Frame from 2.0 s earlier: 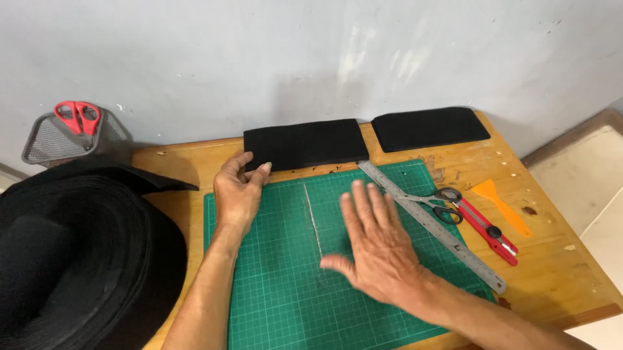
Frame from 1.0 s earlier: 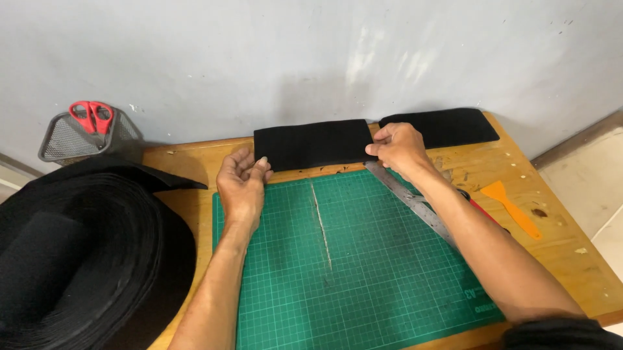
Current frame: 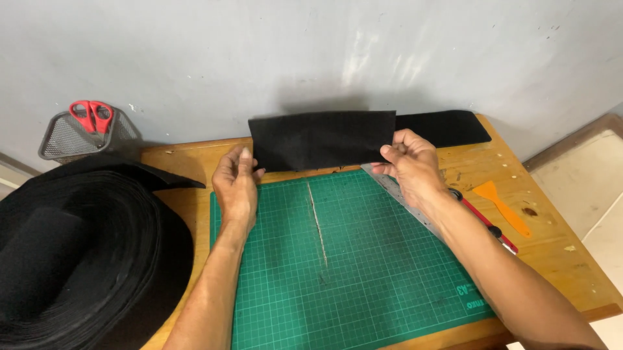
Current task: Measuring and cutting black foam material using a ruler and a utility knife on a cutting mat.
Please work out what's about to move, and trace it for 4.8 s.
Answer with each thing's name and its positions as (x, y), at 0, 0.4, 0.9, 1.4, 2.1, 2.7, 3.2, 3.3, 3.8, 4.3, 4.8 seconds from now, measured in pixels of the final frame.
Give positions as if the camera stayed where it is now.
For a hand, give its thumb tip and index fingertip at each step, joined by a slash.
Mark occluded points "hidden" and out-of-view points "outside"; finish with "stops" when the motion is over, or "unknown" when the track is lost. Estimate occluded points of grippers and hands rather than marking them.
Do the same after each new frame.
black rectangular foam sheet: (322, 140) (328, 195) (325, 251) (327, 260) (327, 250) stops
steel ruler: (423, 219) (423, 219) (423, 219) (423, 219) (421, 217) (423, 226) (434, 240) (434, 240) (435, 236) (436, 235) (438, 199)
left hand: (245, 151)/(242, 147) (249, 146)/(260, 148) (322, 202)/(322, 186) (319, 199)/(320, 184) (313, 190)/(310, 181) (308, 189)/(306, 174) (307, 187)/(306, 174) (307, 187)/(306, 174) (307, 187)/(306, 175) stops
right hand: (386, 148)/(384, 144) (391, 173)/(385, 167) (368, 194)/(360, 181) (367, 197)/(359, 181) (417, 220)/(422, 220) (419, 229)/(422, 213) (431, 245)/(430, 227) (431, 244)/(431, 229) (432, 244)/(431, 224) (432, 243)/(437, 218) (443, 202)/(431, 202)

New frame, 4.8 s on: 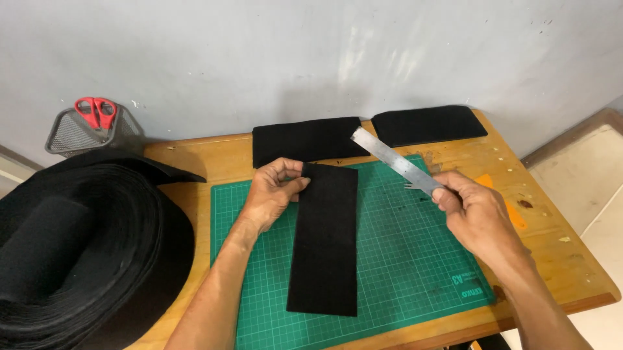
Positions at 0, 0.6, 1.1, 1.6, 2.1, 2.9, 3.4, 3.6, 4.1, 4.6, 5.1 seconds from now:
black rectangular foam sheet: (326, 238) (326, 232) (328, 217) (327, 208) (327, 214) (329, 220) (332, 230) (334, 229) (347, 240) stops
steel ruler: (433, 188) (398, 162) (405, 202) (404, 198) (414, 166) (403, 176) (398, 175) (419, 159) (406, 169) (402, 172) (395, 182)
left hand: (308, 180)/(304, 172) (303, 177)/(300, 167) (294, 168)/(287, 160) (288, 163)/(280, 155) (292, 164)/(286, 158) (301, 169)/(295, 160) (308, 175)/(308, 162) (307, 174)/(307, 161) (321, 182)/(321, 169) (324, 186)/(323, 172) (332, 186)/(326, 168)
right hand: (440, 193)/(428, 193) (399, 159)/(392, 163) (403, 196)/(404, 205) (403, 192)/(401, 199) (402, 172)/(404, 167) (387, 181)/(387, 176) (380, 183)/(379, 153) (398, 166)/(405, 158) (383, 180)/(392, 170) (383, 182)/(390, 172) (373, 189)/(381, 180)

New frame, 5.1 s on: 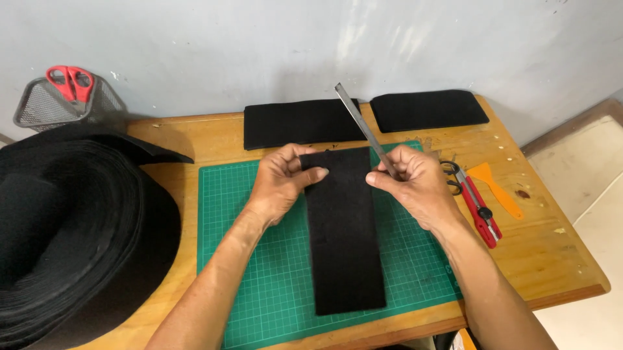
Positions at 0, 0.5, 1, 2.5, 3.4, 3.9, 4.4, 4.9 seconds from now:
black rectangular foam sheet: (343, 230) (321, 157) (350, 210) (314, 228) (315, 233) (316, 236) stops
steel ruler: (391, 170) (405, 161) (406, 164) (391, 177) (386, 184) (390, 188) stops
left hand: (325, 173)/(320, 154) (267, 136)/(256, 134) (293, 140)/(342, 178) (307, 159)/(312, 146) (317, 164)/(319, 153) (319, 166)/(322, 157) stops
right hand: (368, 177)/(377, 168) (386, 176)/(397, 168) (388, 180)/(385, 169) (369, 186)/(374, 174) (363, 178)/(365, 156) (368, 183)/(361, 163) (367, 184)/(360, 177) (369, 184)/(362, 177)

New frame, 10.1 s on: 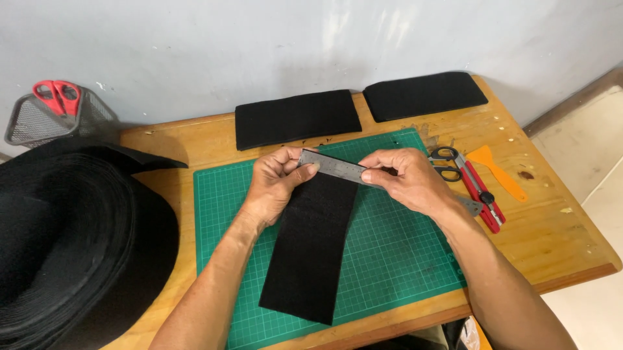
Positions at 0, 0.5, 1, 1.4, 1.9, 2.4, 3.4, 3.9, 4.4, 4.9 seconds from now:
black rectangular foam sheet: (312, 236) (312, 238) (314, 245) (311, 250) (313, 248) (311, 247) (311, 248) (311, 247) (310, 251) (313, 268)
steel ruler: (387, 182) (387, 183) (383, 186) (382, 187) (382, 185) (381, 187) (381, 187) (381, 187) (379, 190) (375, 198)
left hand: (315, 166)/(314, 154) (315, 167)/(315, 155) (320, 183)/(316, 152) (328, 184)/(329, 163) (321, 179)/(323, 155) (321, 177)/(324, 156) (320, 180)/(323, 155) (314, 169)/(325, 155) (326, 190)/(328, 167) (321, 196)/(324, 180)
right hand: (366, 177)/(356, 171) (365, 179)/(356, 174) (360, 184)/(351, 178) (359, 185)/(351, 179) (359, 183)/(350, 178) (358, 182)/(348, 177) (359, 184)/(350, 178) (357, 185)/(350, 178) (356, 186)/(347, 183) (350, 196)/(341, 194)

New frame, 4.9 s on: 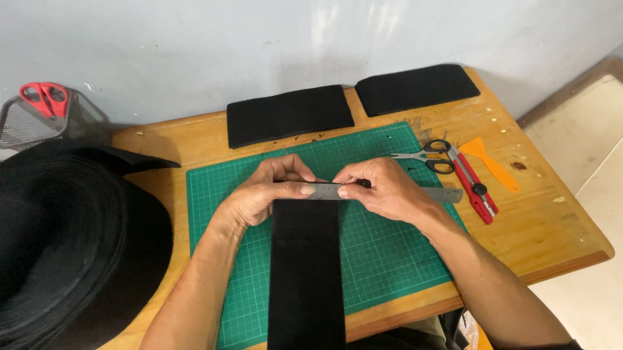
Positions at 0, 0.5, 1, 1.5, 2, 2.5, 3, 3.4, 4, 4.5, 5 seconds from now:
black rectangular foam sheet: (306, 264) (309, 262) (310, 263) (308, 253) (313, 246) (312, 247) (312, 246) (310, 247) (289, 255) (289, 241) (278, 189)
steel ruler: (366, 192) (370, 192) (370, 192) (372, 188) (380, 182) (378, 183) (378, 183) (379, 183) (376, 213) (376, 263) (354, 266)
left hand: (313, 192)/(316, 176) (315, 191)/(318, 171) (313, 194)/(317, 172) (314, 193)/(316, 162) (317, 177)/(321, 164) (314, 179)/(319, 165) (313, 179)/(319, 165) (314, 178)/(318, 165) (315, 188)/(317, 173) (312, 201)/(316, 180) (324, 178)/(328, 161)
right hand: (342, 192)/(332, 190) (342, 194)/(334, 191) (343, 193)/(335, 188) (347, 189)/(340, 182) (352, 183)/(346, 174) (352, 184)/(346, 175) (352, 184)/(345, 176) (351, 184)/(345, 177) (353, 203)/(351, 203) (361, 229)/(363, 216) (349, 236)/(352, 206)

